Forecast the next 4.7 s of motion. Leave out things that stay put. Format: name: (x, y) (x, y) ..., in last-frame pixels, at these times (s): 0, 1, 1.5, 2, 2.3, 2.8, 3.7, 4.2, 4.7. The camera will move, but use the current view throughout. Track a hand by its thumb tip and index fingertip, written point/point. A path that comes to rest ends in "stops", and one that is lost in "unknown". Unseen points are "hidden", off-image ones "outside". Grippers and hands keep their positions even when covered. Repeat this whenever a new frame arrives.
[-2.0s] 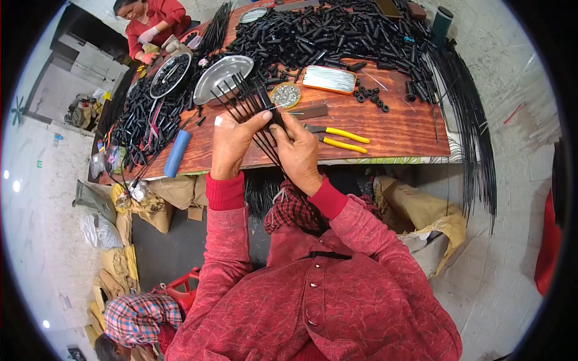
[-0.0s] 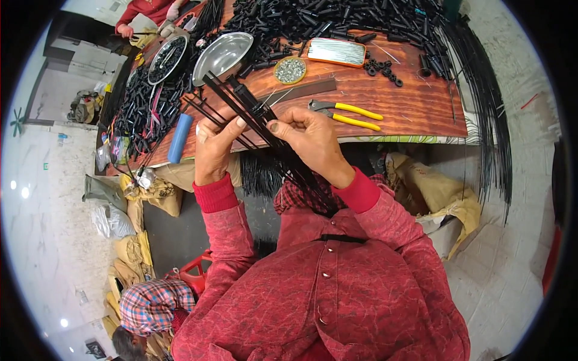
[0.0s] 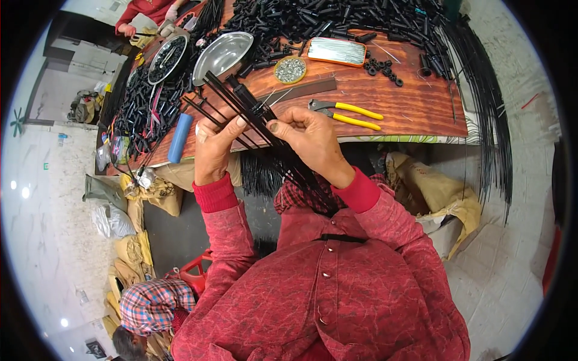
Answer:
black umbrella rib assembly: (271, 143) (260, 154) (259, 154) (256, 154) (257, 154) (261, 153) (258, 152) (254, 158) (259, 163)
left hand: (243, 120)/(246, 106) (243, 135)/(235, 117) (245, 135)/(237, 117) (244, 140)/(240, 117) (243, 134)/(240, 114) (250, 135)/(247, 116) (247, 141)/(238, 118) (245, 149)/(240, 126) (244, 151)/(242, 130)
right hand: (271, 125)/(275, 129) (266, 144)/(267, 152) (266, 142)/(270, 147) (264, 148)/(267, 148) (266, 145)/(275, 149) (268, 146)/(274, 139) (271, 141)/(273, 144) (263, 145)/(269, 152) (260, 150)/(266, 156)

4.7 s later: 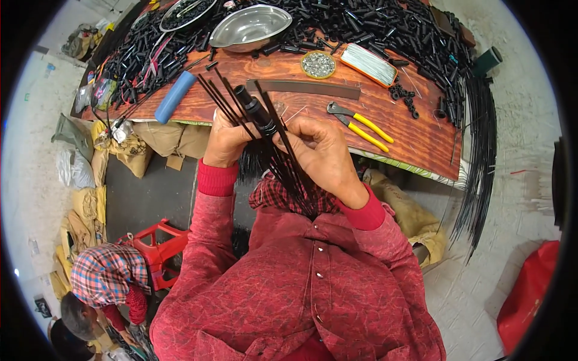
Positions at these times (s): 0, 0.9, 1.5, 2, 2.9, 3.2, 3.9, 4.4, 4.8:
black umbrella rib assembly: (273, 150) (289, 143) (303, 148) (312, 136) (301, 146) (293, 135) (290, 138) stops
left hand: (261, 133)/(262, 108) (276, 119)/(282, 103) (287, 116)/(291, 99) (297, 112)/(302, 90) (297, 119)/(302, 101) (288, 113)/(292, 95) (280, 110)/(283, 91) (276, 112)/(282, 94) (275, 114)/(282, 96)
right hand: (279, 137)/(283, 145) (294, 130)/(294, 133) (306, 131)/(317, 142) (319, 121)/(323, 131) (309, 130)/(315, 135) (302, 132)/(303, 127) (295, 129)/(299, 132) stops

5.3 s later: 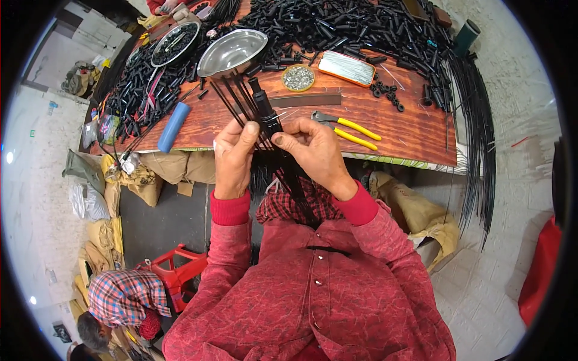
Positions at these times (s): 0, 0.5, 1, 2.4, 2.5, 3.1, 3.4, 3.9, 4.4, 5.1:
left hand: (256, 125)/(260, 112) (262, 134)/(257, 116) (267, 129)/(271, 108) (268, 138)/(265, 111) (268, 139)/(265, 111) (272, 143)/(273, 113) stops
right hand: (277, 139)/(282, 136) (271, 148)/(278, 144) (273, 145)/(282, 143) (279, 152)/(288, 147) (279, 152)/(288, 147) (280, 155)/(286, 150) (279, 157)/(284, 150) (280, 155)/(290, 151) (283, 156)/(291, 150) (288, 155)/(295, 149)

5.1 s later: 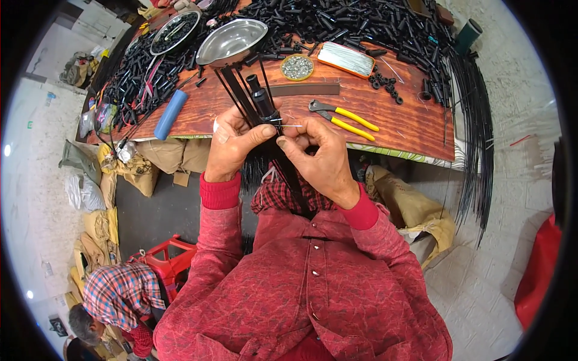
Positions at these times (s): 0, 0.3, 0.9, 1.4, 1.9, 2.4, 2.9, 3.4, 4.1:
black umbrella rib assembly: (274, 144) (273, 145) (274, 145) (273, 149) (271, 147) (271, 152) (273, 150) (268, 143) (254, 148)
yellow-handled pliers: (342, 118) (342, 118) (342, 118) (342, 118) (342, 118) (342, 118) (342, 118) (342, 118) (327, 118)
left hand: (274, 128)/(273, 102) (274, 128)/(275, 100) (276, 127)/(277, 102) (274, 131)/(274, 105) (270, 133)/(270, 106) (268, 134)/(263, 106) (270, 133)/(267, 104) (262, 128)/(264, 102) (245, 133)/(249, 108)
right hand: (284, 141)/(292, 135) (284, 142)/(288, 134) (284, 142)/(291, 138) (281, 148)/(292, 142) (284, 145)/(285, 134) (280, 144)/(284, 137) (282, 145)/(286, 134) (282, 134)/(274, 121) (325, 123)/(325, 114)

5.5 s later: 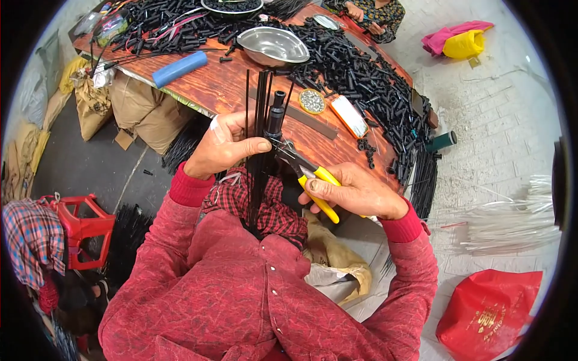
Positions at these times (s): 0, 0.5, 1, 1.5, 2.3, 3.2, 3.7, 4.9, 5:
black umbrella rib assembly: (263, 161) (266, 164) (267, 161) (262, 157) (263, 157) (266, 153) (267, 151) (203, 155) (199, 155)
yellow-handled pliers: (312, 177) (319, 178) (318, 176) (314, 173) (306, 174) (310, 168) (310, 167) (337, 157) (337, 157)
left hand: (268, 146)/(276, 125) (272, 150)/(281, 126) (274, 148)/(282, 125) (267, 147)/(277, 126) (267, 143)/(275, 125) (272, 136)/(280, 117) (271, 134)/(280, 118) (182, 107)/(183, 99) (176, 106)/(177, 98)
right hand: (309, 187)/(306, 199) (318, 181)/(315, 201) (315, 181)/(319, 202) (312, 179)/(318, 197) (304, 178)/(305, 201) (307, 170)/(308, 190) (310, 170)/(306, 184) (236, 199)/(241, 189) (230, 201)/(236, 191)

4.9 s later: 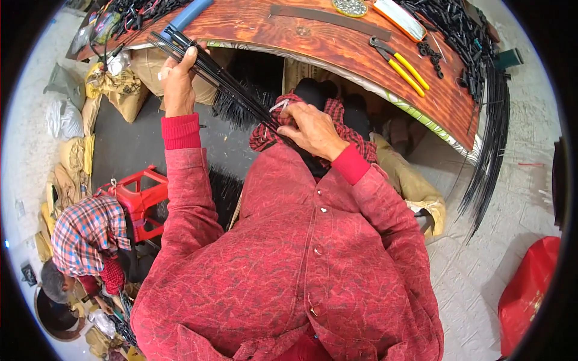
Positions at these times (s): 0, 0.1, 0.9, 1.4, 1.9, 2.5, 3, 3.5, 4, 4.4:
black umbrella rib assembly: (233, 88) (229, 90) (170, 95) (343, 101) (356, 107) (320, 123) (288, 117) (290, 116) (292, 119) (300, 121)
left hand: (193, 50)/(194, 42) (185, 51)/(185, 44) (101, 83)/(102, 76) (269, 103)/(275, 99) (297, 107)/(302, 105) (290, 107)/(296, 103) (287, 107)/(285, 95) (288, 106)/(284, 94) (293, 108)/(288, 95) (300, 110)/(292, 96)
right hand: (284, 128)/(289, 116) (279, 133)/(284, 120) (250, 116)/(249, 109) (385, 93)/(395, 81) (413, 90)/(425, 79) (375, 138)/(384, 122) (298, 111)/(299, 104) (301, 109)/(302, 105) (301, 104)/(304, 98) (304, 103)/(308, 99)

